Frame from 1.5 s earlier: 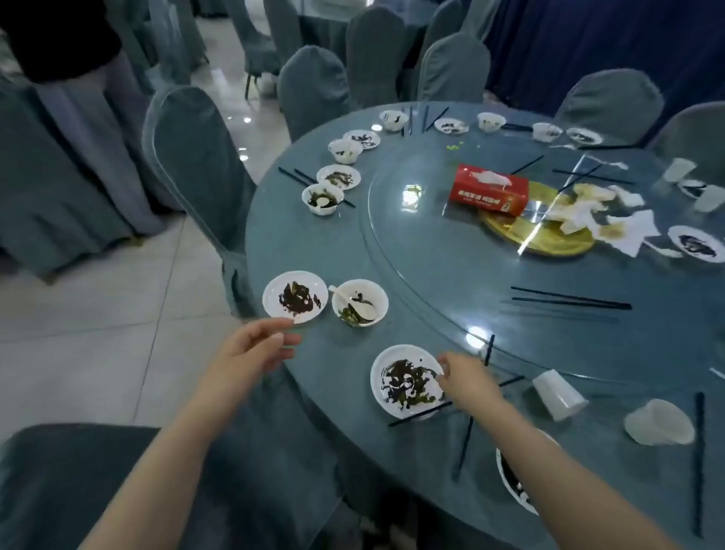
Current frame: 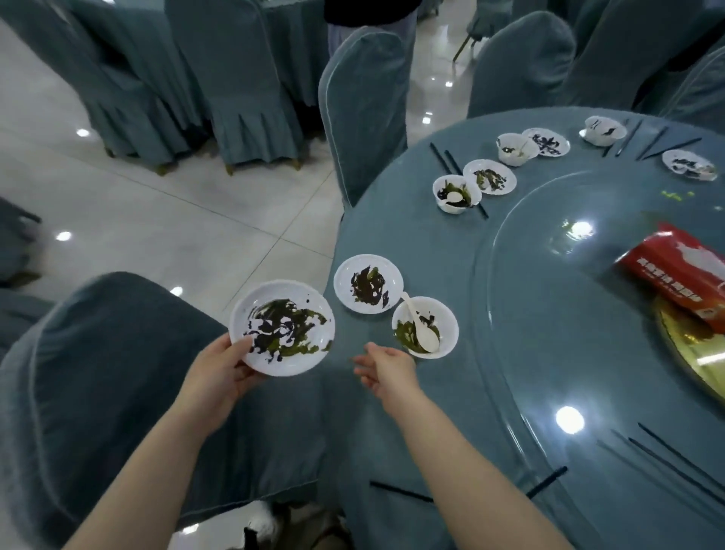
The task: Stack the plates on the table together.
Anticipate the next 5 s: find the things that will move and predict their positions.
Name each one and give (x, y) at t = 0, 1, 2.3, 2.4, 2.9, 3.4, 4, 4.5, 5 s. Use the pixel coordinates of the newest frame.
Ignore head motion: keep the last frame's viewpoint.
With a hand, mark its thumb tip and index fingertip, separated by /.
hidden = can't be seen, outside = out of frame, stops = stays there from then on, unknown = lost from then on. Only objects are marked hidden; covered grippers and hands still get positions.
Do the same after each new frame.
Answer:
white plate with sauce: (282, 328) (131, 300) hidden hidden hidden hidden hidden hidden hidden
white plate with sauce: (368, 284) (294, 280) outside outside (20, 116) (169, 58) (319, 54) (421, 54) (447, 70)
left hand: (248, 337)/(257, 333) (87, 320)/(102, 312) outside outside outside (132, 46)/(142, 45) (293, 38)/(301, 40) (402, 40)/(409, 41) (430, 54)/(438, 57)
right hand: (367, 345)/(364, 351) (308, 311)/(306, 316) outside outside (80, 124)/(82, 122) (221, 116)/(222, 112) (359, 126)/(360, 123) (445, 144)/(453, 143) (499, 185)/(509, 196)

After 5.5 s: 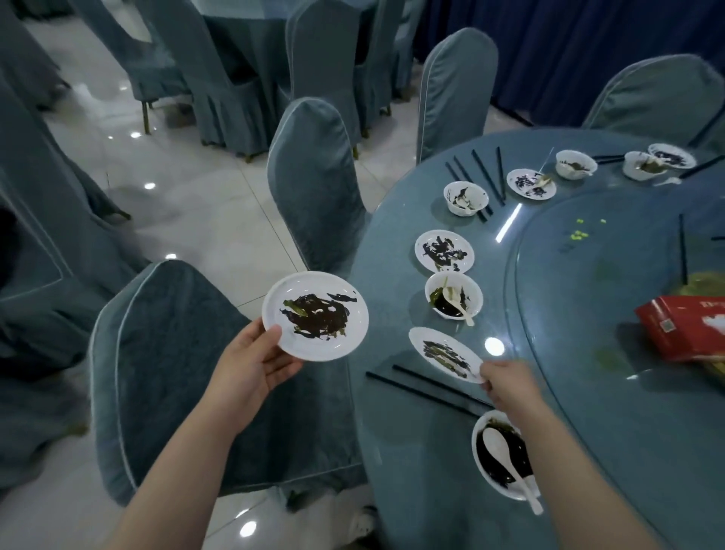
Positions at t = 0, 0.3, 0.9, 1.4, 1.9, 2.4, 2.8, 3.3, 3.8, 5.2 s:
white plate with sauce: (315, 315) (263, 330) outside hidden hidden hidden hidden hidden hidden hidden
white plate with green sauce: (447, 355) (388, 342) (57, 381) (25, 284) (115, 173) (184, 82) (275, 69) (348, 84) (377, 89) hidden
white plate with sauce: (444, 252) (444, 252) (444, 252) (444, 252) (444, 252) (444, 252) (444, 252) (444, 251) (417, 217) (426, 36)
left hand: (281, 326)/(288, 312) (221, 343)/(236, 325) outside outside (74, 169)/(85, 161) (157, 73)/(167, 68) (254, 58)/(263, 56) (331, 69)/(340, 69) (364, 78)/(370, 79) (409, 11)/(417, 12)
right hand: (484, 379)/(482, 379) (422, 371)/(411, 358) (87, 377)/(84, 359) (62, 272)/(63, 259) (174, 185)/(170, 187) (263, 181)/(259, 178) (342, 216)/(341, 216) (413, 250)/(418, 270) (397, 222)/(394, 220) (428, 35)/(433, 27)

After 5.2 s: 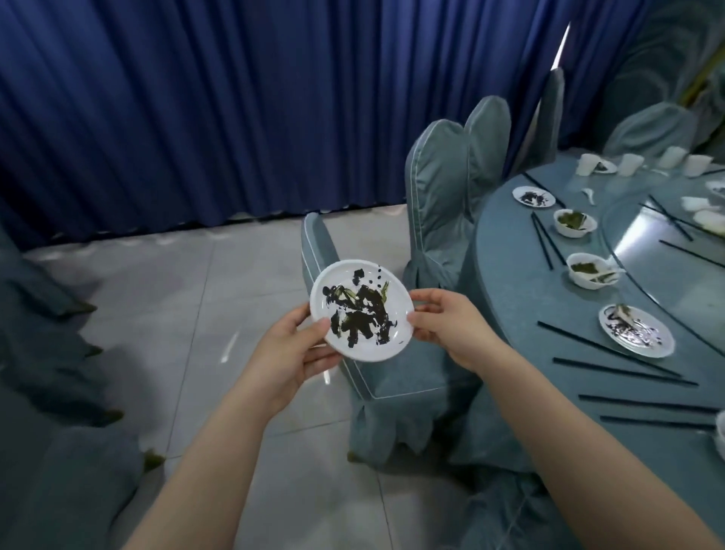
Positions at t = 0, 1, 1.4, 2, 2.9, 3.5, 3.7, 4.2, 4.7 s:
white plate with sauce: (362, 310) (447, 241) (480, 228) (496, 235) (508, 245) (456, 243) (416, 238) hidden hidden
white plate with sauce: (637, 330) (637, 330) (637, 330) (637, 330) (626, 316) (501, 246) (455, 234) (325, 208) (257, 174)
white soup spoon: (632, 321) (632, 321) (632, 316) (572, 311) stops
left hand: (330, 318)/(331, 301) (425, 234)/(431, 229) (466, 221)/(471, 217) (485, 227)/(492, 225) (495, 239)/(501, 234) (448, 239)/(456, 235) (418, 231)/(426, 226) (295, 208)/(303, 201) (232, 176)/(238, 173)
right hand: (405, 317)/(403, 299) (584, 340)/(582, 334) (627, 330)/(626, 324) (586, 321)/(582, 320) (643, 345)/(637, 340) (525, 262)/(524, 256) (482, 248)/(474, 242) (352, 216)/(347, 207) (310, 179)/(306, 173)

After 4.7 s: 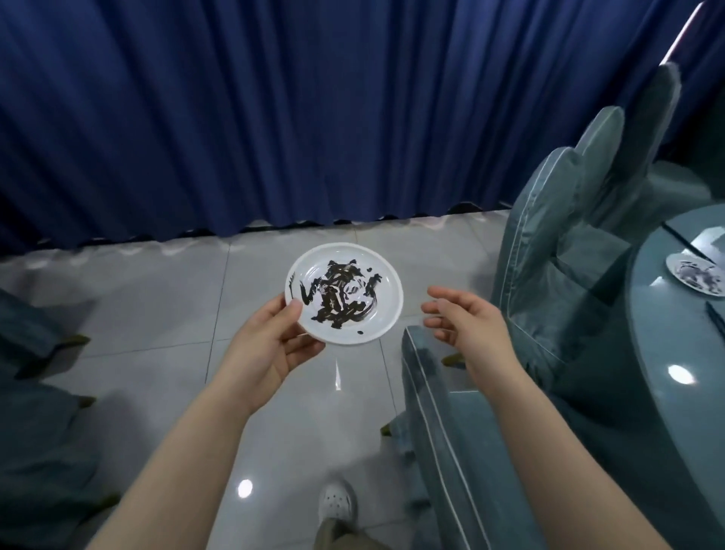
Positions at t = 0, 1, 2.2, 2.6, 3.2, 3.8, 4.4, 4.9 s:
white plate with sauce: (343, 293) (429, 116) (625, 97) (658, 118) (666, 122) (640, 93) hidden hidden
white plate with sauce: (698, 274) (698, 274) (698, 274) (700, 275) (688, 257) (690, 131) (640, 95) (672, 97)
left hand: (301, 303)/(313, 294) (405, 112)/(413, 108) (606, 87)/(612, 87) (646, 105)/(652, 106) (654, 108)/(660, 109) (629, 81)/(636, 82) (628, 63)/(633, 66) (664, 68)/(671, 69)
right hand: (437, 304)/(430, 293) (489, 157)/(487, 155) (626, 193)/(633, 193) (665, 250)/(652, 249) (661, 235)/(660, 232) (659, 115)/(654, 113) (648, 82)/(650, 83) (682, 86)/(685, 88)

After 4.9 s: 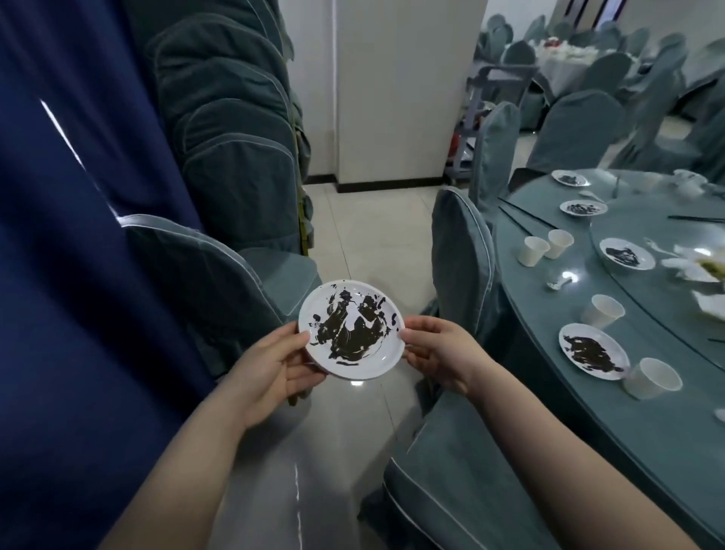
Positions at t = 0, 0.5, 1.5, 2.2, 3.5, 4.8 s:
white plate with sauce: (351, 329) (364, 259) (470, 184) (530, 191) hidden hidden
white plate with sauce: (594, 350) (594, 350) (592, 350) (578, 272) (494, 146) (569, 109)
left hand: (313, 334)/(323, 321) (331, 250)/(338, 242) (450, 167)/(458, 164) (506, 171)/(513, 172) (480, 138)/(484, 140) (557, 103)/(564, 102)
right hand: (396, 335)/(394, 328) (438, 286)/(433, 284) (579, 362)/(576, 376) (571, 292)/(570, 291) (500, 156)/(508, 153) (583, 205)/(591, 213)

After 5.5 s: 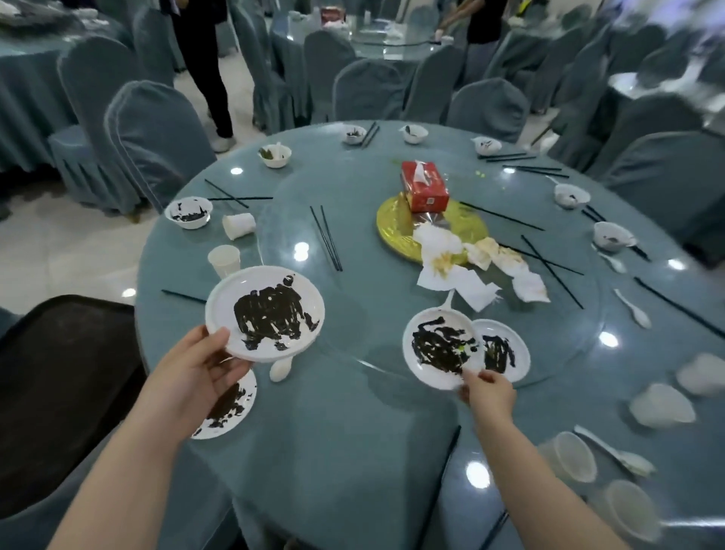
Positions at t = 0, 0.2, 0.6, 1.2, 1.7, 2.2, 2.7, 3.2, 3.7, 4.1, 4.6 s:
white plate with sauce: (265, 312) (287, 308) (302, 315) (274, 327) (151, 373) (27, 429) (16, 449) (157, 401) (260, 373) (299, 351) hidden
white plate with sauce and peas: (443, 347) (492, 354) (498, 352) (436, 358) (298, 382) (220, 398) (222, 405) (270, 373) (312, 359) (339, 339) (364, 331)
left hand: (228, 331)/(238, 322) (254, 324)/(265, 315) (267, 327)/(278, 317) (242, 343)/(251, 334) (112, 401)/(119, 393) outside outside (124, 422)/(134, 404) (264, 374)/(270, 359) (309, 354)/(310, 340) (332, 340)/(330, 338)
right hand: (465, 373)/(468, 375) (500, 383)/(505, 382) (500, 379)/(505, 383) (453, 385)/(455, 387) (329, 386)/(335, 389) (254, 405)/(258, 403) (252, 408)/(256, 407) (301, 391)/(304, 389) (347, 370)/(336, 367) (355, 369)/(351, 360) (386, 348)/(389, 330)

